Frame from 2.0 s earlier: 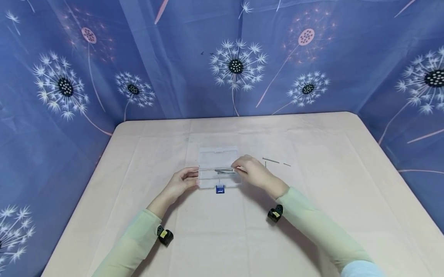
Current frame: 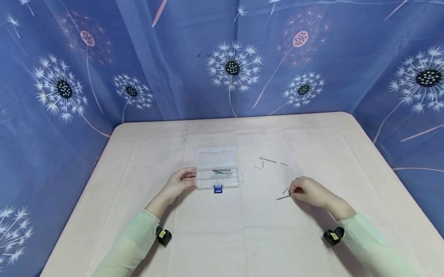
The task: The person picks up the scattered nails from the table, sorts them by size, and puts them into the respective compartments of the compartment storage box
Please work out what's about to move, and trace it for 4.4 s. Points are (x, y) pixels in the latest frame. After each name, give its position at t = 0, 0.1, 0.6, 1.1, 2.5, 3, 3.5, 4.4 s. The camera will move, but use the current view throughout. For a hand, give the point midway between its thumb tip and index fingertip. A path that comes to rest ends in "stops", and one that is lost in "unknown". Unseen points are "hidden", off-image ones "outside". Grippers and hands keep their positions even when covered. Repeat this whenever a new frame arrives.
long silver nail: (284, 197) (283, 197) (284, 195) (278, 184) (238, 167) (228, 167) (222, 170) (223, 170)
right hand: (293, 195) (294, 196) (297, 199) (290, 189) (248, 168) (237, 168) (233, 168) (258, 174)

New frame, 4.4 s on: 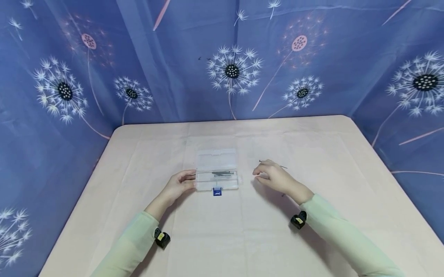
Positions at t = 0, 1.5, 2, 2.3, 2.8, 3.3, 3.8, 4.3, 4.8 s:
short silver nail: (283, 195) (283, 193) (283, 191) (280, 188) (271, 185) (259, 179) (244, 177) (232, 177) (229, 182)
right hand: (258, 176) (288, 193) (287, 191) (285, 189) (279, 186) (265, 181) (249, 178) (236, 177) (234, 179)

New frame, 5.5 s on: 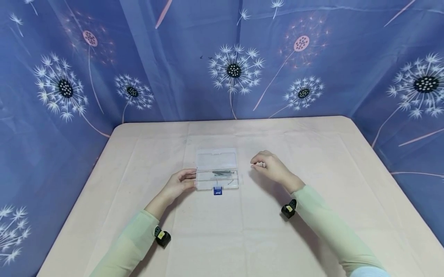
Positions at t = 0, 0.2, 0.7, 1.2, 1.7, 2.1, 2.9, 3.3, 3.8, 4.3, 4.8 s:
long silver nail: (268, 162) (268, 162) (267, 162) (267, 162) (267, 163) (267, 161) (256, 162) (247, 164) (235, 167) (224, 171) (221, 172)
right hand: (254, 165) (261, 163) (273, 162) (273, 165) (273, 163) (273, 162) (263, 163) (253, 164) (241, 167) (231, 170) (230, 171)

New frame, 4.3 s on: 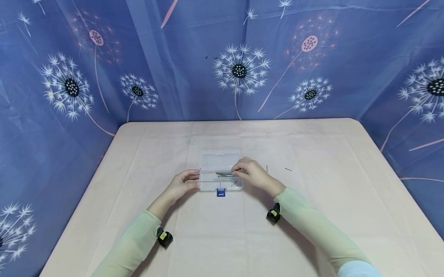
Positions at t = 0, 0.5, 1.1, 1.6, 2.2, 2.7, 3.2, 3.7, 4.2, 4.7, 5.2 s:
short silver nail: (267, 168) (267, 168) hidden hidden (266, 167) (266, 167) (267, 169) (265, 169) (259, 171) (248, 177) (237, 181)
right hand: (235, 172) (233, 172) (251, 166) (262, 167) (272, 168) (272, 168) (273, 168) (273, 169) (265, 172) (254, 177) (243, 180)

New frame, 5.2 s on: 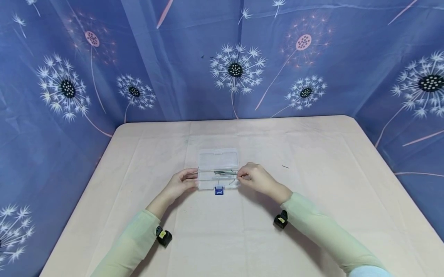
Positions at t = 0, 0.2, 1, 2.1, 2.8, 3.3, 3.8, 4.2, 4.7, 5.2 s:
short silver nail: hidden hidden hidden (258, 170) (256, 168) (249, 168) (239, 169) (232, 174) (232, 177) (232, 181)
right hand: (241, 178) (239, 180) (252, 170) (261, 170) (259, 169) (253, 169) (244, 171) (237, 175) (236, 176) (245, 171)

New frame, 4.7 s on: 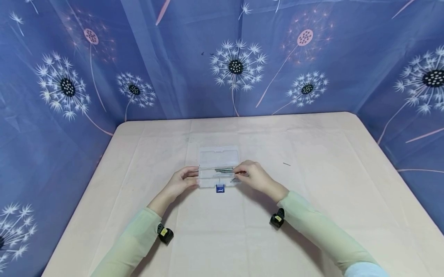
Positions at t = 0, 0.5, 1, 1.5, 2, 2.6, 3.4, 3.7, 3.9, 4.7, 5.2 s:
short silver nail: (287, 164) (287, 164) (287, 164) (287, 164) (287, 164) (286, 165) (286, 167) (284, 167) (281, 166) (260, 167) (239, 173)
right hand: (236, 174) (246, 169) (259, 164) (278, 162) (286, 164) (289, 166) (289, 166) (288, 166) (285, 166) (264, 168) (245, 172)

